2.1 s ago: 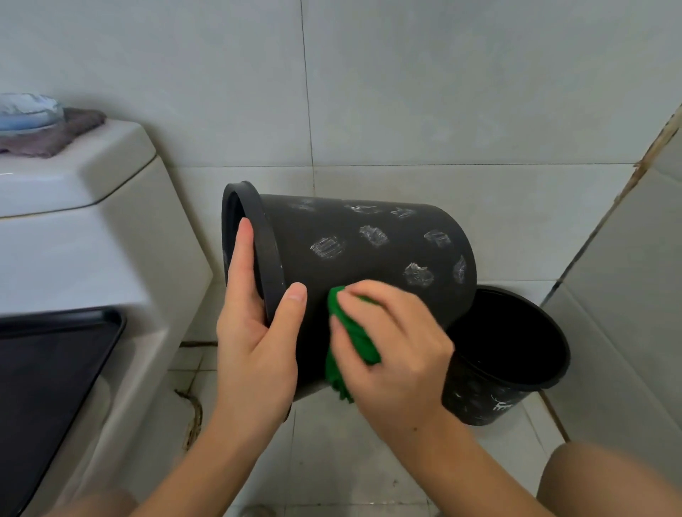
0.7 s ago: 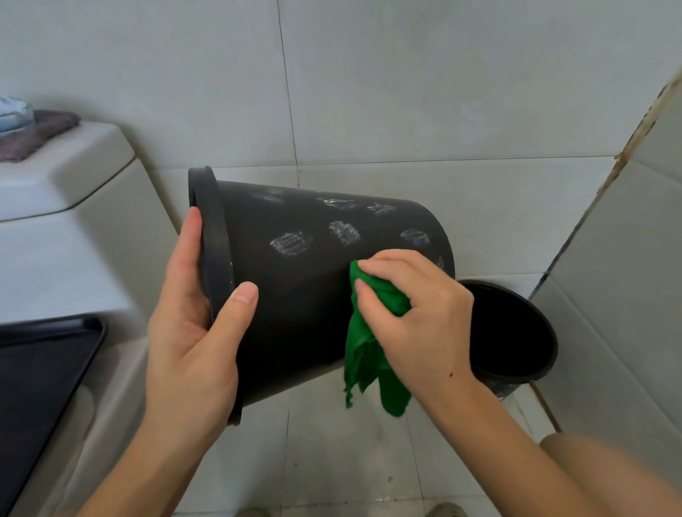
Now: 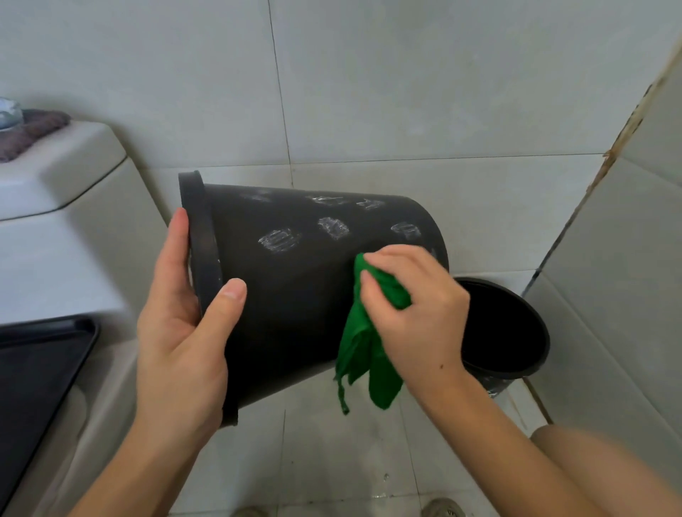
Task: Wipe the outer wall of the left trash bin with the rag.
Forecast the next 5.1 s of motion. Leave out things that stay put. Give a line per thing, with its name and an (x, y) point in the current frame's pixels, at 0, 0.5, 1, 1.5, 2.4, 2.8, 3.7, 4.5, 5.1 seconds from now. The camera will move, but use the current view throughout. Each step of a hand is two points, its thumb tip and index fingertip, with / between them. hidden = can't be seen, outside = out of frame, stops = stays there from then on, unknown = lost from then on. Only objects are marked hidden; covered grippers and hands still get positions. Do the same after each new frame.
black plastic trash bin with white smudges: (306, 282) (320, 294) (308, 279) (278, 276) (276, 273) (289, 283) (295, 291) (298, 298) (301, 310)
green rag: (370, 325) (344, 338) (373, 321) (397, 316) (417, 317) (397, 324) (399, 326) (374, 338) (390, 334)
left hand: (240, 282)/(187, 206) (242, 289)/(202, 208) (211, 267)/(174, 194) (175, 263)/(130, 185) (188, 283)/(139, 189) (216, 304)/(173, 198) (233, 327)/(193, 215) (276, 327)/(227, 228) (265, 350)/(237, 245)
right hand: (371, 264)/(368, 257) (330, 291)/(325, 284) (375, 267)/(371, 261) (393, 261)/(402, 252) (425, 246)/(424, 246) (398, 246)/(394, 246) (396, 249)/(390, 243) (356, 260)/(351, 256) (356, 250)/(351, 252)

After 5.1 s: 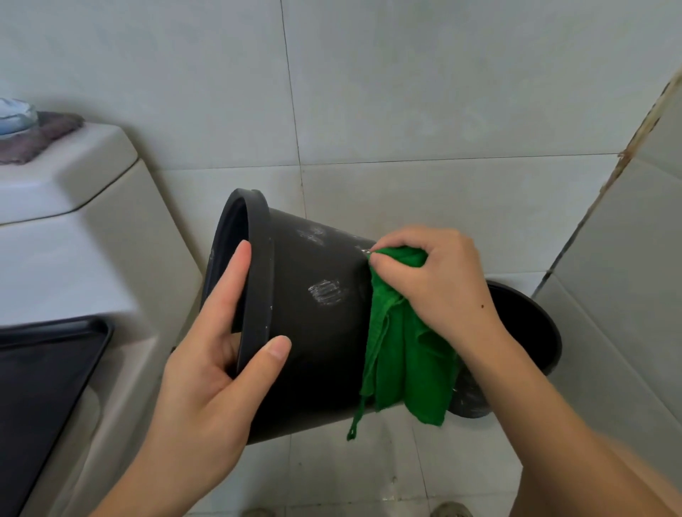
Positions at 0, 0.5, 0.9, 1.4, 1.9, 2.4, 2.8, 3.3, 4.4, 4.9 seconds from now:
black plastic trash bin with white smudges: (320, 314) (319, 312) (311, 306) (320, 316) (327, 317) (312, 304) (308, 295) (327, 281) (317, 307) (338, 314)
green rag: (405, 338) (387, 349) (348, 354) (332, 380) (346, 368) (375, 354) (435, 340) (439, 340) (455, 337) (452, 303)
left hand: (283, 355)/(255, 249) (286, 340)/(254, 239) (311, 341)/(269, 242) (306, 354)/(265, 249) (293, 341)/(263, 255) (279, 322)/(207, 226) (293, 349)/(220, 229) (266, 310)/(229, 213) (253, 292)/(259, 230) (273, 317)/(280, 234)
right hand: (370, 253)/(365, 254) (351, 271)/(343, 270) (319, 273)/(311, 268) (303, 296)/(299, 290) (311, 276)/(307, 275) (363, 275)/(361, 267) (443, 260)/(447, 264) (469, 266)/(470, 270) (460, 273)/(461, 273) (446, 239)/(453, 234)

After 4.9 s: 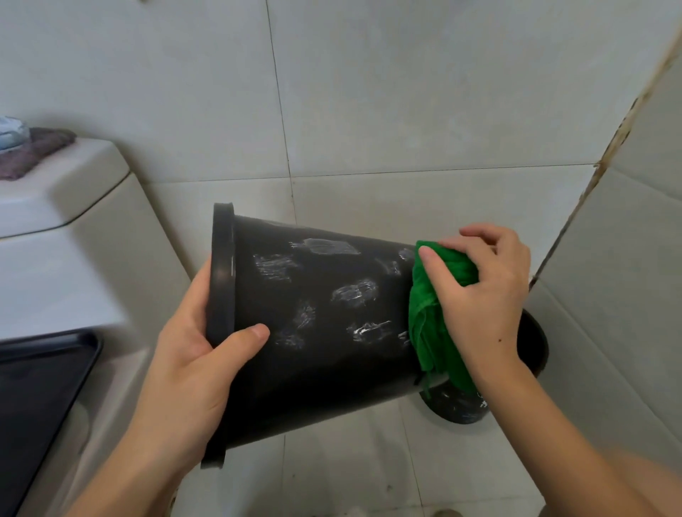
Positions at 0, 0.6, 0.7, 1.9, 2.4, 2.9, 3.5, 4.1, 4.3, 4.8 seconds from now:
black plastic trash bin with white smudges: (325, 322) (285, 303) (289, 301) (292, 304) (287, 294) (285, 291) (291, 300) (288, 300) (292, 304) (299, 303)
green rag: (437, 309) (413, 291) (423, 289) (387, 324) (376, 332) (375, 328) (337, 369) (368, 345) (376, 332) (346, 338)
left hand: (263, 327)/(268, 246) (221, 310)/(221, 242) (229, 312)/(229, 243) (255, 320)/(242, 241) (255, 321)/(236, 238) (258, 327)/(233, 235) (278, 326)/(252, 244) (276, 333)/(246, 242) (289, 337)/(255, 244) (278, 342)/(252, 247)
right hand: (429, 248)/(436, 243) (409, 276)/(430, 244) (420, 267)/(438, 234) (386, 303)/(399, 269) (385, 294)/(392, 261) (381, 299)/(388, 264) (340, 333)/(331, 304) (381, 293)/(379, 259) (376, 285)/(371, 251) (347, 309)/(331, 278)

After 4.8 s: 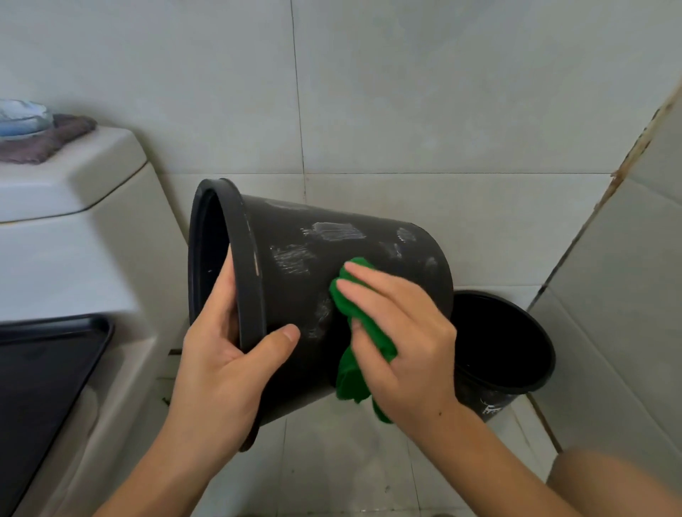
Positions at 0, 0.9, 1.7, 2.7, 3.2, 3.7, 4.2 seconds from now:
black plastic trash bin with white smudges: (314, 298) (320, 308) (299, 296) (316, 310) (328, 303) (305, 297) (320, 293)
green rag: (359, 336) (353, 354) (328, 370) (358, 362) (385, 352) (427, 335) (462, 317)
left hand: (293, 336)/(270, 240) (295, 316)/(279, 245) (282, 303)/(256, 235) (309, 328)/(280, 250) (292, 332)/(262, 242) (277, 326)/(240, 238) (252, 340)/(238, 244)
right hand: (361, 307)/(346, 275) (354, 303)/(344, 272) (342, 313)/(327, 284) (366, 305)/(351, 276) (387, 302)/(398, 265) (449, 273)/(467, 266) (473, 248)/(471, 247)

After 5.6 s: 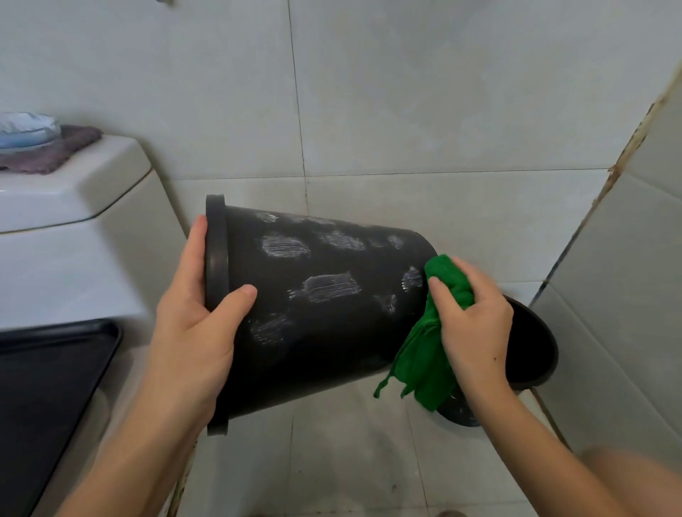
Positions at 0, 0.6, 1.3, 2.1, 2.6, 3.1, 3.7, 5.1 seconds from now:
black plastic trash bin with white smudges: (318, 304) (317, 301) (312, 310) (308, 307) (310, 313) (311, 313) (312, 316) (321, 313)
green rag: (429, 336) (425, 327) (413, 337) (404, 341) (390, 350) (421, 334) (424, 321) (364, 307)
left hand: (246, 282)/(209, 203) (259, 288)/(217, 204) (256, 292)/(211, 205) (249, 289)/(204, 204) (247, 286)/(201, 207) (240, 285)/(196, 206) (251, 297)/(199, 214) (271, 306)/(214, 214)
right hand: (433, 276)/(444, 257) (432, 267)/(438, 242) (417, 278)/(419, 255) (406, 287)/(410, 259) (386, 317)/(386, 289) (434, 272)/(442, 240) (431, 256)/(443, 233) (354, 305)/(361, 269)

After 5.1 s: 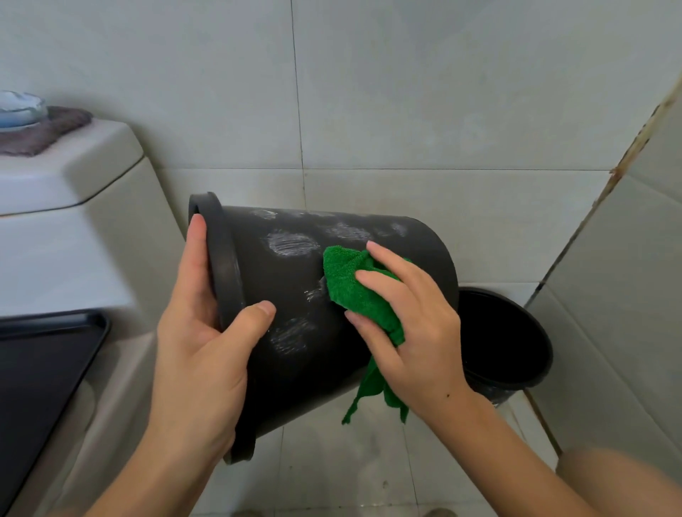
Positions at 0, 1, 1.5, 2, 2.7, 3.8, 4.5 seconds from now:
black plastic trash bin with white smudges: (318, 309) (308, 310) (292, 305) (296, 308) (307, 306) (300, 300) (300, 300)
green rag: (362, 304) (355, 308) (363, 307) (343, 312) (324, 331) (310, 341) (362, 313)
left hand: (265, 300)/(207, 202) (266, 299)/(207, 214) (264, 299)/(204, 218) (261, 295)/(195, 209) (273, 291)/(205, 212) (253, 289)/(187, 208) (267, 312)/(197, 220)
right hand: (352, 301)/(360, 265) (362, 301)/(346, 276) (369, 301)/(354, 277) (331, 311)/(330, 278) (310, 320)/(305, 295) (286, 349)/(277, 332) (357, 293)/(355, 267)

